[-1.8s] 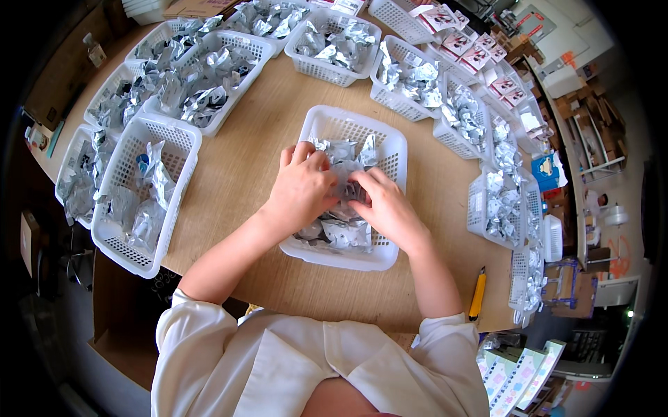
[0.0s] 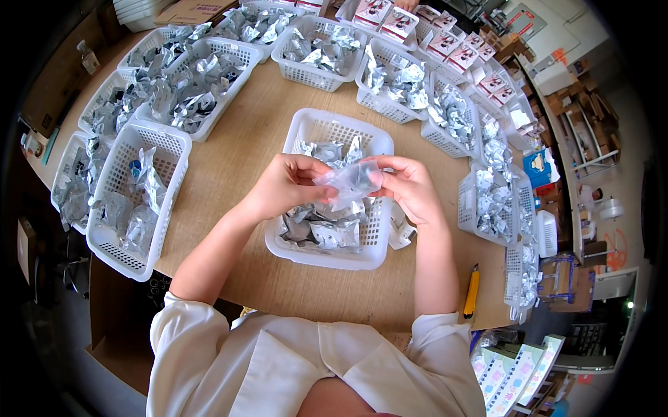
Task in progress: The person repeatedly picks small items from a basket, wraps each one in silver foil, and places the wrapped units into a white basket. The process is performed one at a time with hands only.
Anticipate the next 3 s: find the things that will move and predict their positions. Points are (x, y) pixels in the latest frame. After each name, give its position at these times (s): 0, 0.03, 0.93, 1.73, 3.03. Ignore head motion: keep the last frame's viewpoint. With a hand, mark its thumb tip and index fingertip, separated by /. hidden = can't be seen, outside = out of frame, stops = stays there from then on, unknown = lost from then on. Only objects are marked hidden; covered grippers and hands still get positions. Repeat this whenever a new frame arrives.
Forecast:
small translucent plastic bag: (351, 181) (351, 182) (344, 167) (332, 184) (330, 181)
small black figurine: hidden hidden (346, 186) (339, 200) (337, 195)
left hand: (332, 191)/(337, 180) (332, 191)/(338, 179) (338, 175)/(346, 171) (318, 199)/(332, 174) (320, 213)/(330, 181)
right hand: (368, 178)/(361, 170) (369, 176)/(362, 168) (343, 194)/(345, 174) (342, 206)/(340, 189) (354, 196)/(345, 186)

